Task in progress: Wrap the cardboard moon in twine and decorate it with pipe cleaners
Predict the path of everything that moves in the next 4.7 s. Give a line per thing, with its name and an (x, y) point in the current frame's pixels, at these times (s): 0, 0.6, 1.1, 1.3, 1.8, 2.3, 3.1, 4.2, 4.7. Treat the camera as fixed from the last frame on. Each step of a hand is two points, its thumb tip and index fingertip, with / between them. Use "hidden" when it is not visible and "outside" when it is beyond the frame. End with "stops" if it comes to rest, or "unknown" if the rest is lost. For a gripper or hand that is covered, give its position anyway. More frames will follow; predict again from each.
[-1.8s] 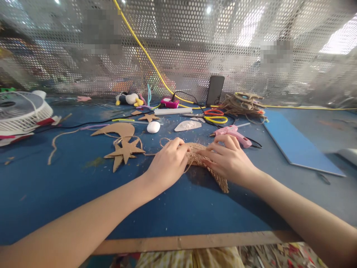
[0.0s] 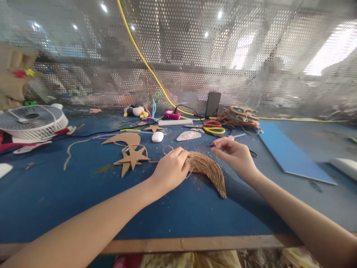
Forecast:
twine-wrapped cardboard moon: (203, 164) (203, 164) (203, 164) (203, 164) (202, 164) (198, 164) (198, 165) (211, 137) (191, 145)
long strand of jute twine: (154, 162) (153, 162) (154, 162) (154, 161) (152, 162) (146, 161) (150, 163) stops
left hand: (184, 160)/(190, 158) (185, 161)/(190, 159) (184, 161)/(190, 160) (185, 161)/(190, 160) (182, 158)/(184, 158) (173, 157)/(170, 161) (174, 161)/(178, 159) (197, 155)/(191, 142) (198, 156)/(190, 141)
right hand: (212, 150)/(215, 150) (221, 144)/(222, 150) (224, 139)/(223, 143) (220, 141)/(219, 144) (215, 145)/(213, 142) (199, 130)/(194, 130) (191, 132)/(188, 133) (223, 152)/(227, 132) (217, 149)/(223, 128)

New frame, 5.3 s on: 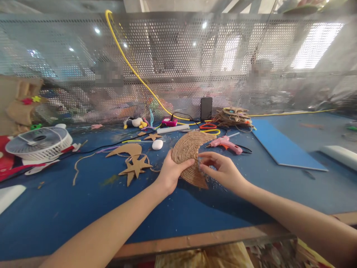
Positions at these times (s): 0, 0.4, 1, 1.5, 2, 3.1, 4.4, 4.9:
twine-wrapped cardboard moon: (186, 152) (187, 152) (187, 153) (186, 153) (181, 150) (169, 147) (179, 147) (176, 148)
long strand of jute twine: (155, 170) (155, 171) (155, 170) (155, 171) (153, 170) (146, 172) (150, 171) (150, 169)
left hand: (195, 158)/(184, 149) (196, 160)/(185, 147) (196, 160)/(187, 148) (196, 160)/(187, 148) (190, 155)/(180, 144) (177, 148)/(169, 142) (189, 154)/(181, 146) (184, 151)/(179, 146)
right hand: (200, 166)/(197, 156) (204, 162)/(199, 158) (204, 163)/(201, 160) (207, 156)/(210, 158) (211, 150)/(212, 151) (215, 142)/(213, 144) (193, 159)/(190, 158) (212, 130)/(210, 133)

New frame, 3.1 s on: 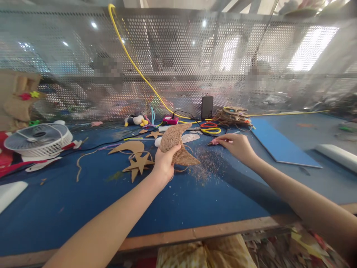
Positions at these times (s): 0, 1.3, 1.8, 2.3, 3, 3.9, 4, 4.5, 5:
twine-wrapped cardboard moon: (173, 144) (184, 144) (180, 145) (178, 143) (177, 141) (180, 142) (181, 142) (183, 143) (184, 144)
red and yellow scissors: (208, 129) (208, 129) (208, 129) (216, 138) (229, 154) (230, 159) stops
left hand: (182, 145)/(173, 139) (193, 151)/(185, 143) (189, 148)/(183, 143) (183, 147)/(180, 143) (183, 146)/(181, 142) (185, 147)/(184, 143) (185, 147)/(184, 143) (188, 148)/(188, 144) (188, 149)/(189, 145)
right hand: (218, 140)/(216, 141) (197, 156)/(194, 155) (215, 128)/(212, 131) unknown

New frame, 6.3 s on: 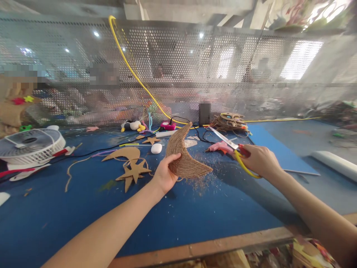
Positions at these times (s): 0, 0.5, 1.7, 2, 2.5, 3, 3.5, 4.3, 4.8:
twine-wrapped cardboard moon: (179, 153) (180, 152) (210, 168) (192, 182) (193, 184) (196, 184) (196, 185) stops
red and yellow scissors: (237, 149) (207, 135) (202, 136) stops
pink hot glue gun: (222, 147) (222, 147) (222, 147) (222, 147) (222, 147) (222, 145) (218, 137) (216, 146) (210, 153)
long strand of jute twine: (151, 175) (151, 175) (154, 176) (153, 175) (155, 174) (161, 172) stops
left hand: (180, 156)/(181, 152) (180, 156)/(181, 154) (189, 164)/(190, 166) (179, 152)/(179, 142) (188, 166)/(194, 163) (189, 169)/(188, 164) (188, 169)/(186, 162) (191, 170)/(188, 159) (192, 171)/(189, 160)
right hand: (234, 153)/(245, 157) (207, 137)/(204, 134) (233, 172)/(228, 167) (212, 180)/(208, 178) (216, 150)/(213, 149) (224, 149)/(228, 150) (227, 141)/(221, 133) (217, 152)/(223, 150) (215, 157)/(218, 158)

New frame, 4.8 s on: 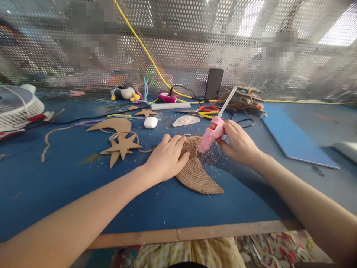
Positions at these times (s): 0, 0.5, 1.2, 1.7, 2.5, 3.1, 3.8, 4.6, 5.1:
pink hot glue gun: (213, 132) (212, 132) (215, 131) (213, 133) (214, 135) (234, 123) (237, 125) stops
long strand of jute twine: (146, 151) (146, 151) (146, 151) (146, 151) (146, 151) (146, 151) (153, 137) (143, 134) (143, 132)
left hand: (187, 152)/(186, 138) (188, 152)/(186, 138) (188, 152)/(187, 138) (188, 152)/(187, 139) (188, 152)/(186, 138) (185, 146)/(195, 144) (185, 145)/(193, 143) (180, 140)/(181, 139) (180, 139)/(182, 140)
right hand: (218, 138)/(222, 139) (218, 138)/(221, 139) (222, 135)/(221, 136) (219, 138)/(220, 139) (222, 138)/(221, 139) (232, 128)/(235, 122) (243, 123)/(244, 133) (225, 128)/(219, 121) (257, 104)/(248, 108)

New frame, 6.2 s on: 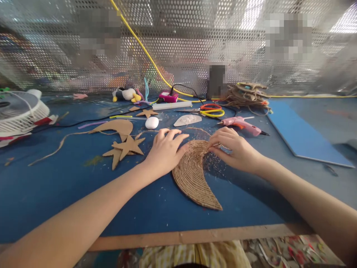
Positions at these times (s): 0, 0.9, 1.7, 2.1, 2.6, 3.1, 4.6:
twine-wrapped cardboard moon: (190, 171) (190, 163) (190, 163) (190, 168) stops
long strand of jute twine: (156, 131) (163, 135) stops
left hand: (190, 148)/(187, 140) (193, 173)/(200, 141) (194, 168)/(200, 143) (187, 157)/(196, 157) (189, 163)/(197, 169) (188, 163)/(196, 168) (188, 164)/(199, 167)
right hand: (212, 149)/(208, 150) (210, 154)/(205, 156) (206, 158)/(201, 159) (205, 158)/(202, 159) (205, 158)/(203, 161) (207, 160)/(204, 163) (208, 167)/(207, 169)

